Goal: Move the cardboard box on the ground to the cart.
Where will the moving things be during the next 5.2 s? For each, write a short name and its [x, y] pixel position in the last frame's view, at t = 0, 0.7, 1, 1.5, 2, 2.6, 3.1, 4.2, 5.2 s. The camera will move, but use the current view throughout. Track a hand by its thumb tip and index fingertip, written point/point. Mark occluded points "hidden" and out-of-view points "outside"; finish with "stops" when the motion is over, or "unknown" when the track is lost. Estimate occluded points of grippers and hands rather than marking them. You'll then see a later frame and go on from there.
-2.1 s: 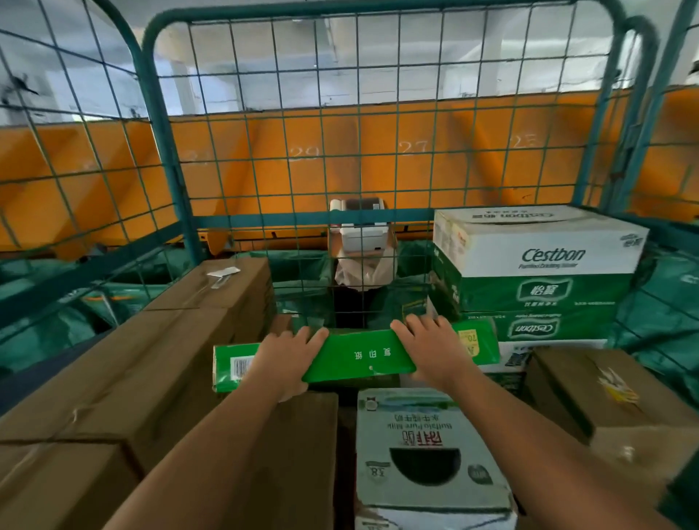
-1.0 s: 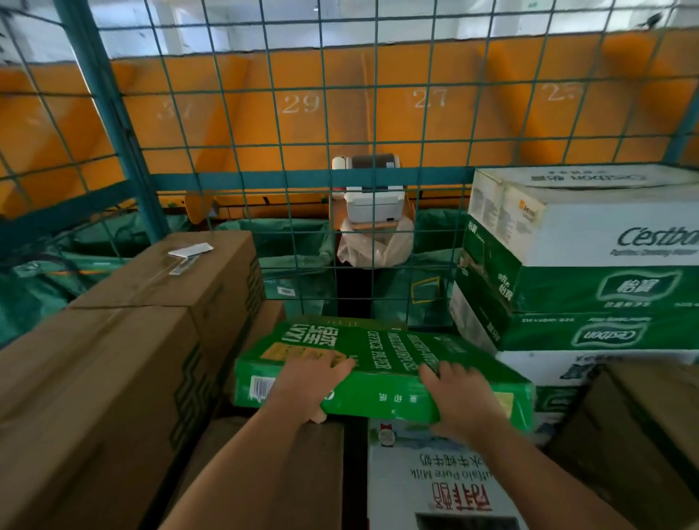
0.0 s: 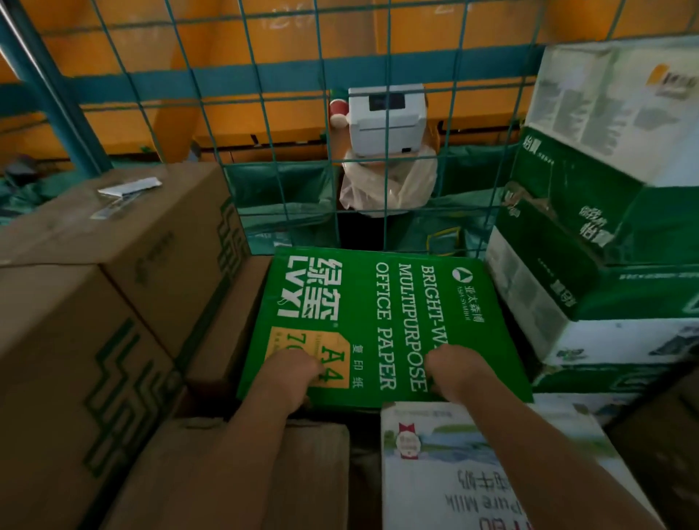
left hand: [308, 384]/[320, 363] [326, 369]/[326, 346] [353, 459]/[362, 424] unknown
right hand: [443, 373]/[437, 368] [482, 362]/[479, 343] [585, 486]/[577, 430] unknown

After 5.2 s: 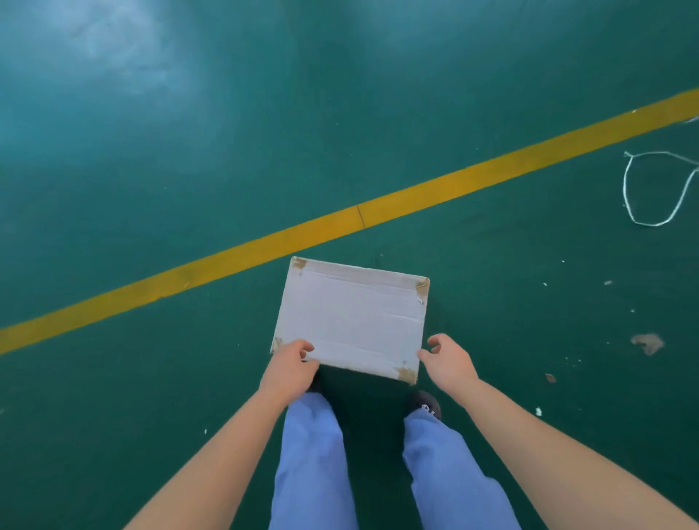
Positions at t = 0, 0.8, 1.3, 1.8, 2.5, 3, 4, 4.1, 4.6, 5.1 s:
white Asia Symbol cardboard box: [352, 317] [352, 317] [356, 307] [354, 284] [359, 269] [358, 268] [376, 318] [387, 317] [558, 404] outside
left hand: [311, 354]/[310, 341] [321, 372]/[320, 372] [319, 368]/[319, 364] [307, 323]/[327, 289] [329, 300]/[342, 253] [314, 295]/[286, 282] [376, 296]/[357, 261] [387, 294]/[366, 254] [645, 407]/[593, 306] unknown
right hand: [419, 346]/[426, 337] [345, 382]/[354, 353] [358, 354]/[349, 320] [366, 295]/[361, 278] [362, 289]/[370, 241] [355, 255]/[376, 244] [382, 301]/[406, 315] [394, 299]/[419, 316] [678, 429]/outside unknown

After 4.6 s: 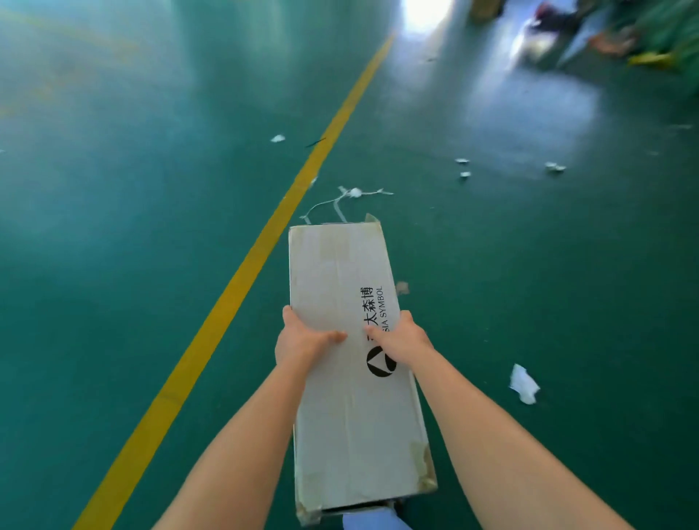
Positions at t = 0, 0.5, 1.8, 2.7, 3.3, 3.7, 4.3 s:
white Asia Symbol cardboard box: [355, 363] [643, 382] outside outside hidden hidden hidden
left hand: [354, 327]/[306, 308] [687, 346]/[626, 300] outside outside unknown
right hand: [375, 322]/[401, 322] outside outside outside unknown

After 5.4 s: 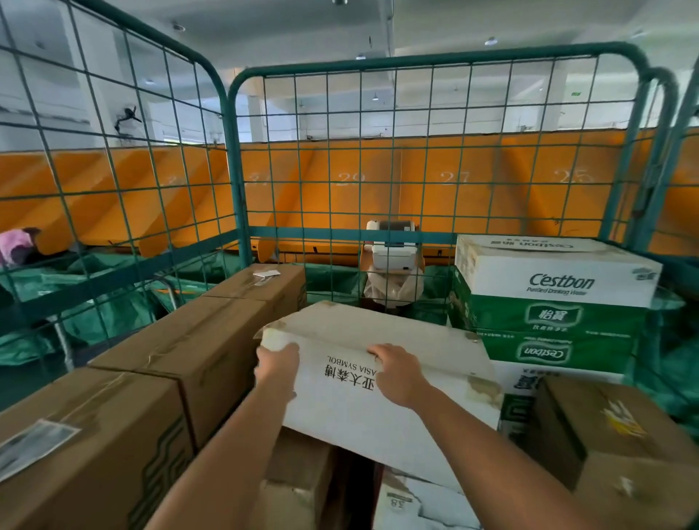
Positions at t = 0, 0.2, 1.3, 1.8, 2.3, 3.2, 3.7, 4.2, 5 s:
white Asia Symbol cardboard box: [377, 382] [380, 394] [361, 381] [370, 366] [379, 346] [381, 339] [381, 332] [387, 333] [387, 333]
left hand: [293, 347]/[263, 347] [286, 335]/[251, 331] [282, 349]/[253, 335] [321, 347]/[295, 325] [333, 324]/[313, 305] [333, 336]/[313, 306] [327, 361]/[323, 326] [215, 474]/[214, 430] outside
right hand: [381, 371]/[367, 355] [435, 372]/[448, 360] [407, 366]/[444, 367] [426, 368]/[438, 357] [413, 349]/[437, 336] [414, 353]/[431, 331] [381, 379]/[393, 354] [312, 444]/[326, 399] outside

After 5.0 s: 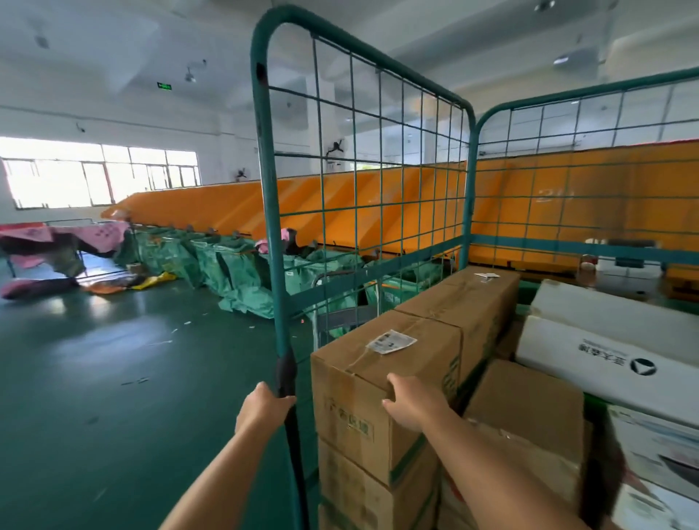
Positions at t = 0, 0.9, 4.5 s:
black strap with metal tongue: [293, 443] [315, 448] outside
left hand: [291, 398]/[272, 402] [315, 416]/[309, 425] outside
right hand: [382, 394]/[389, 372] [429, 436]/[434, 391] unknown

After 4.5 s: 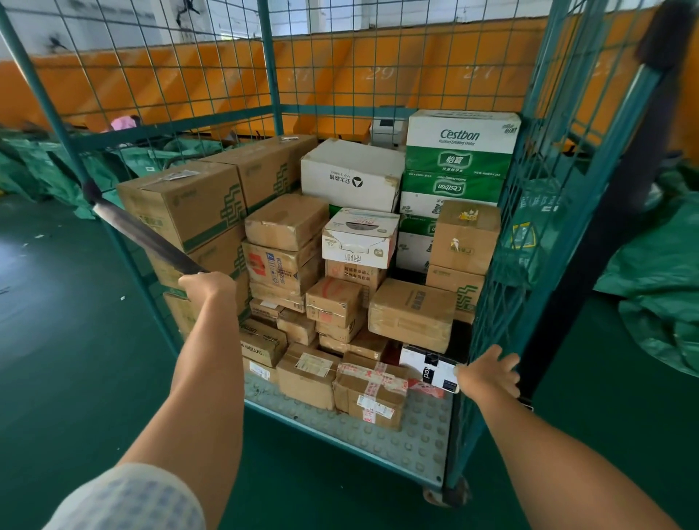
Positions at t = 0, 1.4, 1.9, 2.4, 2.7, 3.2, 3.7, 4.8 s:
black strap with metal tongue: [147, 237] hidden hidden [168, 234] [171, 234] [174, 217] [173, 201] [204, 208]
black strap with buckle: [590, 235] [611, 209] [600, 214] [571, 219] [547, 204] [489, 213] [441, 220] [432, 211]
right hand: [466, 373]/[494, 355] [512, 350]/[513, 341] [502, 347]/[507, 345] [460, 339]/[470, 325] [427, 303]/[454, 313] [345, 280]/[358, 285] [305, 265]/[322, 271] [334, 252]/[339, 242]

